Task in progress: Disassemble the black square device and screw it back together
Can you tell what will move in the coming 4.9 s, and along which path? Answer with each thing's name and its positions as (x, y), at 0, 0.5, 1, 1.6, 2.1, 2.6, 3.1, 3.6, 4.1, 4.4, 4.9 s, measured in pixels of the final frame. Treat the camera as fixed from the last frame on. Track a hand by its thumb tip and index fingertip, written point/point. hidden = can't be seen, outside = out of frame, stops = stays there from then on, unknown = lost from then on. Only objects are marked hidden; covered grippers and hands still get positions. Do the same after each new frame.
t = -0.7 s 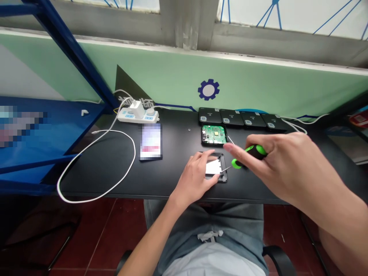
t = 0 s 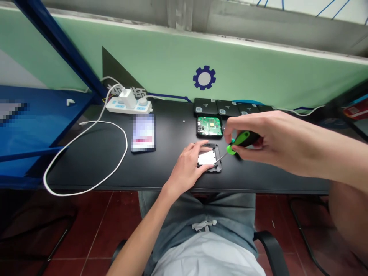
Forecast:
lime green and black screwdriver: (236, 145) (235, 147) (237, 149) (235, 148) (236, 147) (238, 143) (236, 146) (237, 149) (267, 154) (278, 156) (279, 156)
tiny screw: hidden hidden hidden hidden hidden hidden hidden hidden (190, 134) (186, 127) (182, 124)
left hand: (211, 164)/(212, 144) (211, 164)/(211, 143) (213, 164)/(217, 162) (213, 163)/(217, 162) (212, 163)/(216, 163) (214, 163)/(217, 163) (214, 163)/(216, 163) (214, 162)/(217, 163) (191, 135)/(189, 136) (184, 127)/(183, 126) (181, 124)/(183, 124)
right hand: (228, 149)/(231, 147) (228, 148)/(233, 147) (231, 152)/(229, 145) (230, 151)/(231, 145) (230, 147)/(235, 145) (227, 144)/(237, 144) (232, 149)/(231, 149) (234, 147)/(237, 155) unknown

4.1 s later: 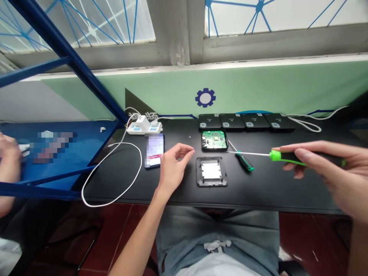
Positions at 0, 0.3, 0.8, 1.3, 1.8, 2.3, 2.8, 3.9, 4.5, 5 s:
lime green and black screwdriver: (272, 167) (289, 168) (291, 168) (295, 170) (298, 170) (294, 177) (255, 161) (244, 153) (240, 151) (235, 151)
tiny screw: (194, 150) (191, 143) (189, 140) stops
left hand: (195, 151)/(194, 152) (190, 143)/(189, 142) (188, 139)/(190, 139) (187, 140)/(189, 140) (192, 145)/(191, 150) (214, 174)/(215, 164) (217, 178)/(216, 162) (218, 177)/(219, 165) stops

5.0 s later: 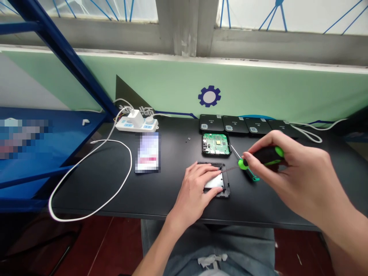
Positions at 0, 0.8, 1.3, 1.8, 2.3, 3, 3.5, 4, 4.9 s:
lime green and black screwdriver: (249, 162) (244, 158) (243, 159) (241, 159) (242, 157) (240, 160) (243, 159) (240, 159) (242, 162)
left hand: (220, 187)/(222, 173) (220, 186)/(222, 172) (219, 186)/(223, 173) (220, 186)/(222, 172) (220, 185)/(222, 169) (220, 186)/(221, 171) (220, 187)/(221, 171) (223, 182)/(224, 173) (223, 174)/(223, 173)
right hand: (246, 153)/(255, 159) (245, 147)/(254, 155) (242, 148)/(251, 155) (232, 145)/(256, 156) (236, 152)/(244, 153) (235, 159)/(241, 159) (235, 156)/(243, 154) (237, 158)/(238, 153) (239, 160)/(239, 160)

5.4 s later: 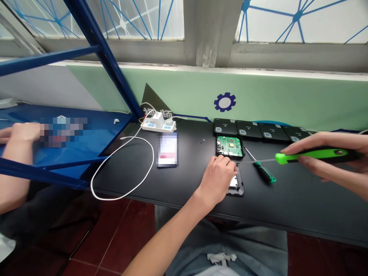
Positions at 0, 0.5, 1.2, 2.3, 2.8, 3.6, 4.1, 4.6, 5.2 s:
lime green and black screwdriver: (296, 152) (331, 145) hidden (232, 169) (209, 141) (220, 132) (261, 162) (257, 165) (254, 166)
silver metal plate: (233, 181) hidden hidden (226, 177) stops
tiny screw: hidden hidden hidden (212, 162) (203, 142) stops
left hand: (237, 172)/(234, 174) (234, 169)/(234, 175) (239, 169)/(237, 174) (211, 156)/(213, 170) (202, 160)/(199, 161) (207, 165)/(204, 162) (219, 179)/(218, 171) (220, 182)/(221, 167) (221, 182)/(223, 169)

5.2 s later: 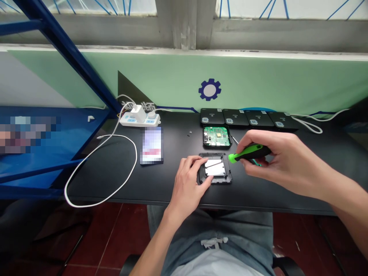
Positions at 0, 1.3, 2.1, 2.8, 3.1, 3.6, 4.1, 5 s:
lime green and black screwdriver: (237, 156) (214, 148) (215, 150) (214, 153) (211, 152) (219, 148) (260, 153) (218, 185)
tiny screw: hidden hidden hidden hidden hidden hidden (200, 158) (196, 179)
left hand: (208, 174)/(210, 161) (208, 175)/(206, 168) (208, 175)/(207, 168) (208, 172)/(208, 168) (203, 169)/(208, 169) (206, 166)/(208, 168) (200, 159)/(199, 160) (196, 182)/(197, 180)
right hand: (244, 162)/(241, 160) (212, 156)/(208, 150) (212, 156)/(208, 150) (213, 149)/(219, 150) (213, 148)/(220, 153) (220, 151)/(217, 160) (269, 134)/(246, 146) (202, 182)/(198, 181)

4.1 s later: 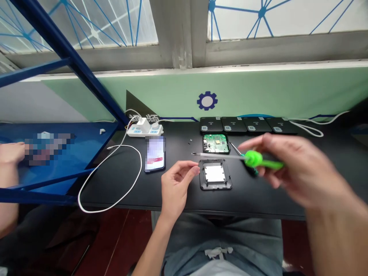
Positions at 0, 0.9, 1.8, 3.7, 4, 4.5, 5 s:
lime green and black screwdriver: (248, 159) (215, 189) (205, 157) (197, 137) (195, 139) (208, 138) (223, 167)
tiny screw: (198, 165) (195, 184) (196, 159) (192, 143) stops
left hand: (198, 165)/(197, 166) (195, 187)/(196, 185) (187, 168)/(190, 167) (184, 168)/(189, 179) (184, 168)/(188, 178) (190, 172)/(192, 183) (207, 186)/(207, 182)
right hand: (253, 142)/(237, 152) (201, 187)/(197, 186) (199, 159)/(200, 160) (195, 146)/(196, 138) (193, 147)/(195, 139) (203, 144)/(205, 141) (216, 181)/(212, 168)

